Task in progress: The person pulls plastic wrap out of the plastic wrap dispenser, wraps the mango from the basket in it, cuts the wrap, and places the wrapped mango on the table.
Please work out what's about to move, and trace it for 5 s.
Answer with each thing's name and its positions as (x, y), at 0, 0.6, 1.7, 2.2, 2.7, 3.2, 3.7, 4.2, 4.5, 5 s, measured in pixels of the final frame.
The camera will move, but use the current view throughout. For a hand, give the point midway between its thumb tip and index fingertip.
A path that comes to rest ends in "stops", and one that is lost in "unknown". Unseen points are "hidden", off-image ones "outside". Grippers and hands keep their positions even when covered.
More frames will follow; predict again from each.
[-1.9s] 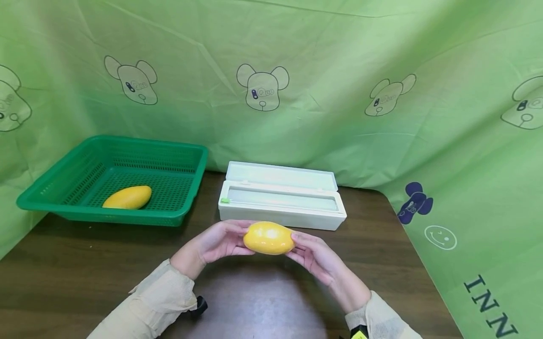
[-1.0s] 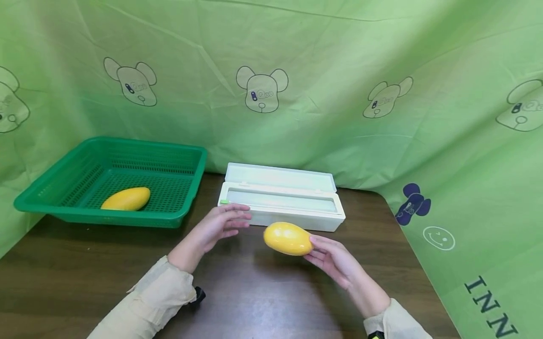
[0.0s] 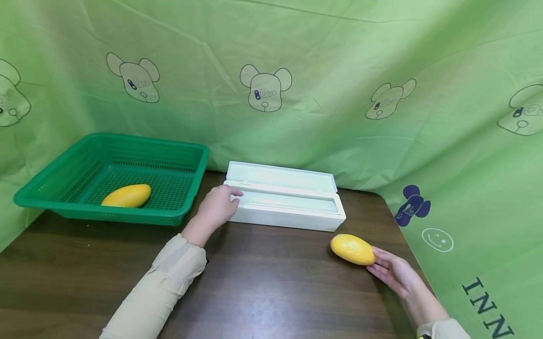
yellow mango in plastic wrap: (352, 250) (362, 246) stops
clear plastic wrap sheet: hidden hidden hidden (283, 203) (286, 199) (288, 196) (289, 192) stops
left hand: (244, 199) (241, 200) (237, 199) (237, 201) (239, 193) (239, 185) (237, 177) (235, 173) (233, 171) (231, 175)
right hand: (380, 254) (388, 249) (360, 207) (338, 212) (345, 206) (351, 199) (361, 191) (372, 185) (377, 184) (388, 190)

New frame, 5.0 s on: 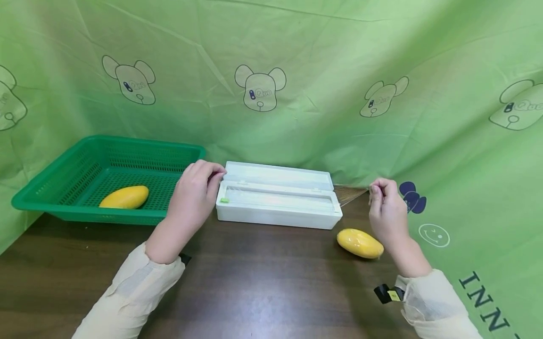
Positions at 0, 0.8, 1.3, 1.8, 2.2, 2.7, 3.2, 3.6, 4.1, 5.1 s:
clear plastic wrap sheet: (288, 192) (284, 239) (277, 246) stops
left hand: (227, 175) (219, 263) (219, 275) (219, 278) (221, 278) (214, 277) (207, 265) (154, 196) (136, 190) unknown
right hand: (382, 187) (373, 268) (348, 289) (339, 289) stops

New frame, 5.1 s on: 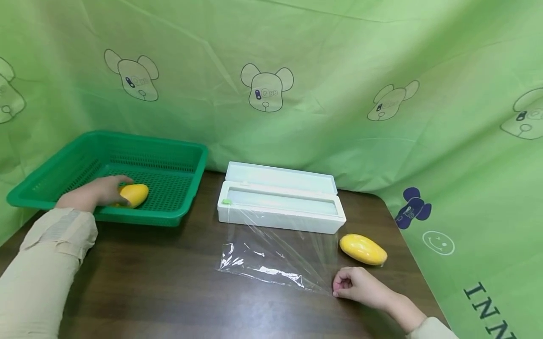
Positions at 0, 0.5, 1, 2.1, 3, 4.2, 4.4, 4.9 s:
yellow mango: hidden hidden (132, 192) (201, 189) (290, 250) (289, 256) stops
clear plastic wrap sheet: (278, 253) (278, 253) (278, 253) (279, 254) (284, 265) (286, 259) (286, 257) (280, 258)
right hand: (340, 296) (341, 296) (341, 297) (342, 296) (343, 295) (340, 295) (342, 285) (316, 250)

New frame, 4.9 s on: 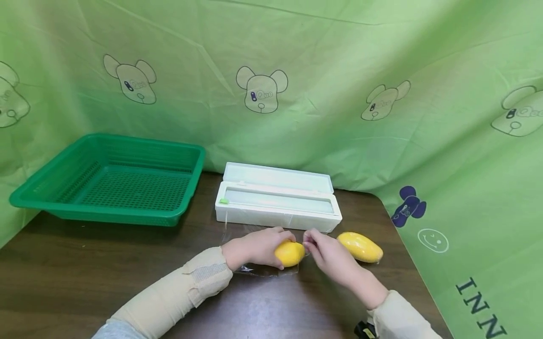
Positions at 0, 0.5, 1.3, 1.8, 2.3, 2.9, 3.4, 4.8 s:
yellow mango: (284, 253) (282, 252) (279, 251) (279, 251) (279, 251) (279, 251) (280, 246) (283, 233)
clear plastic wrap sheet: (276, 256) (274, 256) (269, 247) (273, 244) (277, 241) (279, 240) (280, 236) (280, 226)
left hand: (294, 258) (292, 253) (229, 272) (244, 255) (271, 242) (281, 251) (279, 250) (274, 220)
right hand: (311, 247) (300, 250) (298, 249) (293, 254) (293, 255) (292, 254) (292, 247) (293, 231)

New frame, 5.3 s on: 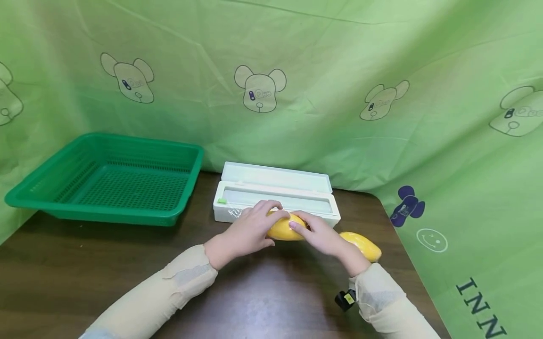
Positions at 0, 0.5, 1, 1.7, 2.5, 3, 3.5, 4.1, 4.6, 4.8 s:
yellow mango: (284, 228) (284, 228) (283, 227) (276, 220) (278, 218) (280, 219) (278, 223) (278, 227) stops
left hand: (287, 232) (284, 229) (282, 228) (283, 222) (277, 217) (276, 216) (276, 225) (275, 229) stops
right hand: (293, 221) (303, 220) (318, 209) (291, 223) (292, 216) (294, 220) (293, 224) (292, 229) stops

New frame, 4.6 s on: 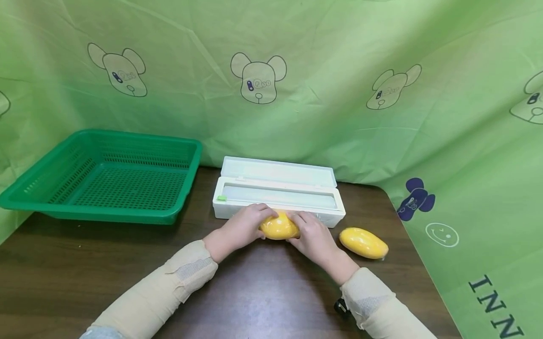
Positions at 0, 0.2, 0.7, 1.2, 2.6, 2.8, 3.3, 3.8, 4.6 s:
right hand: (294, 229) (293, 230) (293, 231) (293, 232) (304, 232) (297, 243) (296, 228) stops

